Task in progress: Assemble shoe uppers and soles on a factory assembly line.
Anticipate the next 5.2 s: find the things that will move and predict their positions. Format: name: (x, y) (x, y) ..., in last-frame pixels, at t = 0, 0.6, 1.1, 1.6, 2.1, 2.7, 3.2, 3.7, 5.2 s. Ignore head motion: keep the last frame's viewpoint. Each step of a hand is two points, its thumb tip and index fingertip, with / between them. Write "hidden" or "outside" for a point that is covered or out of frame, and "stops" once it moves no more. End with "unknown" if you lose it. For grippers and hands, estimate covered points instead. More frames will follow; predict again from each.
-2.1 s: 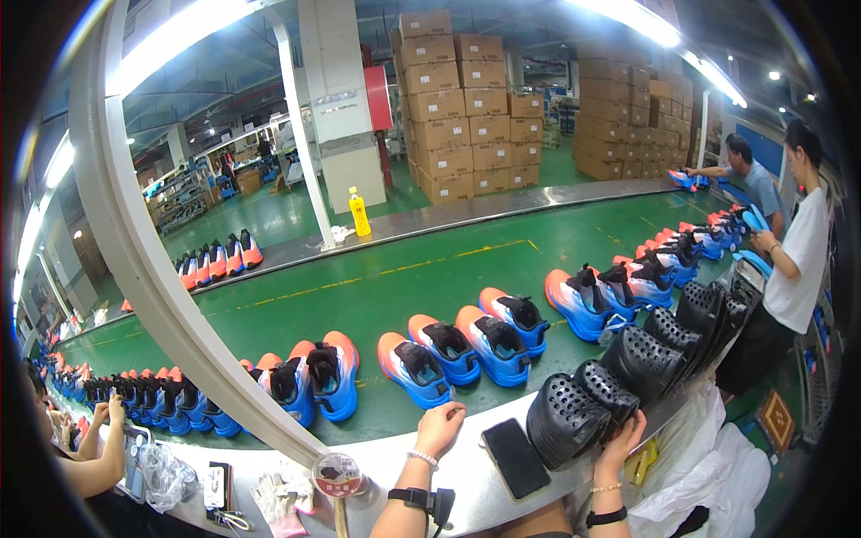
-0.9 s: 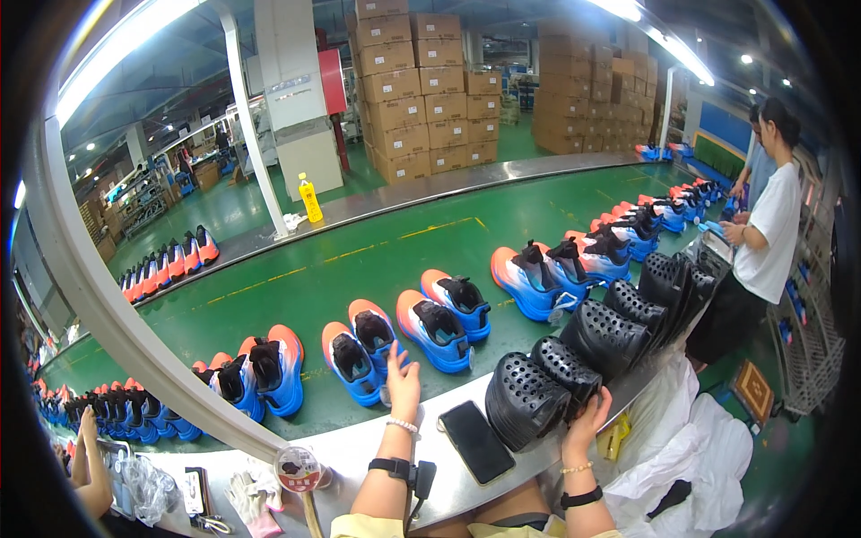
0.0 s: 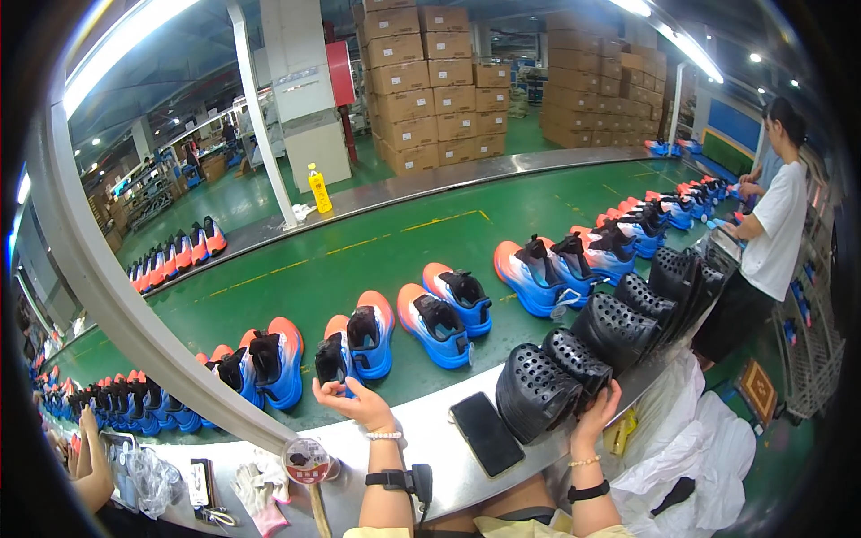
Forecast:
blue and coral sneaker with round tag: (335, 358) (330, 356) (315, 356) stops
left hand: (348, 381)/(318, 377) (330, 379)/(306, 377) (320, 374)/(311, 372) (447, 351)/(455, 349) (425, 346)/(436, 346) (406, 361)/(420, 368) (427, 373)/(433, 376) stops

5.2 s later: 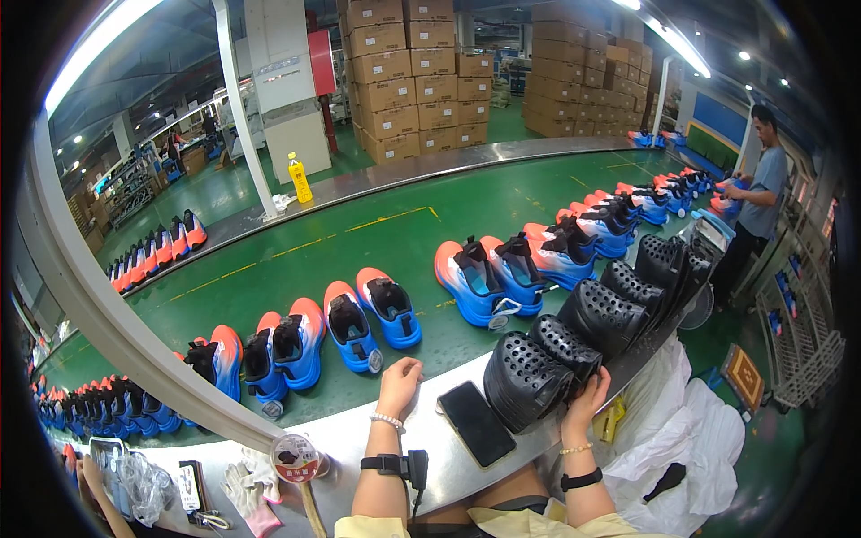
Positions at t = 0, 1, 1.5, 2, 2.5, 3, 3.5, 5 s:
blue and coral sneaker with white tag loop: (468, 284) (468, 284) (468, 284) (468, 284) (468, 284) (468, 284) (468, 284) (421, 295)
left hand: (417, 366)/(420, 366) (417, 371)/(418, 371) (415, 369)/(418, 368) (415, 369)/(416, 369) (414, 370)/(416, 370) (409, 372)/(411, 372) (395, 367)/(395, 365) (421, 337)/(404, 318)
right hand: (594, 376)/(596, 367) (594, 382)/(601, 370) (594, 380)/(597, 369) (594, 379)/(596, 369) (595, 380)/(596, 370) (591, 380)/(592, 370) (570, 381)/(573, 371) (640, 314)/(652, 298)

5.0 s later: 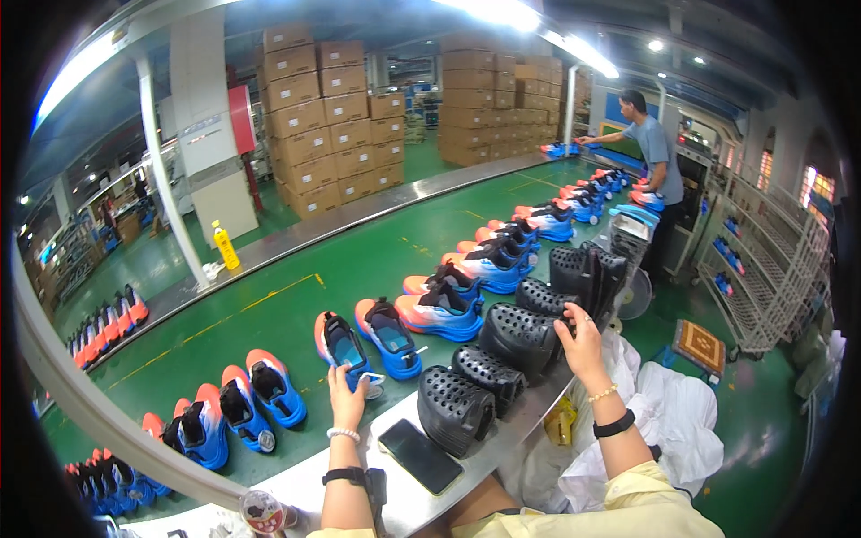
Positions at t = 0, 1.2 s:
blue and coral sneaker with white tag loop: (343, 350) (301, 378)
black perforated shoe insert: (518, 334) (347, 375)
left hand: (367, 382)/(348, 367) (363, 401)/(334, 386)
right hand: (562, 322)/(571, 306) (355, 370)/(382, 350)

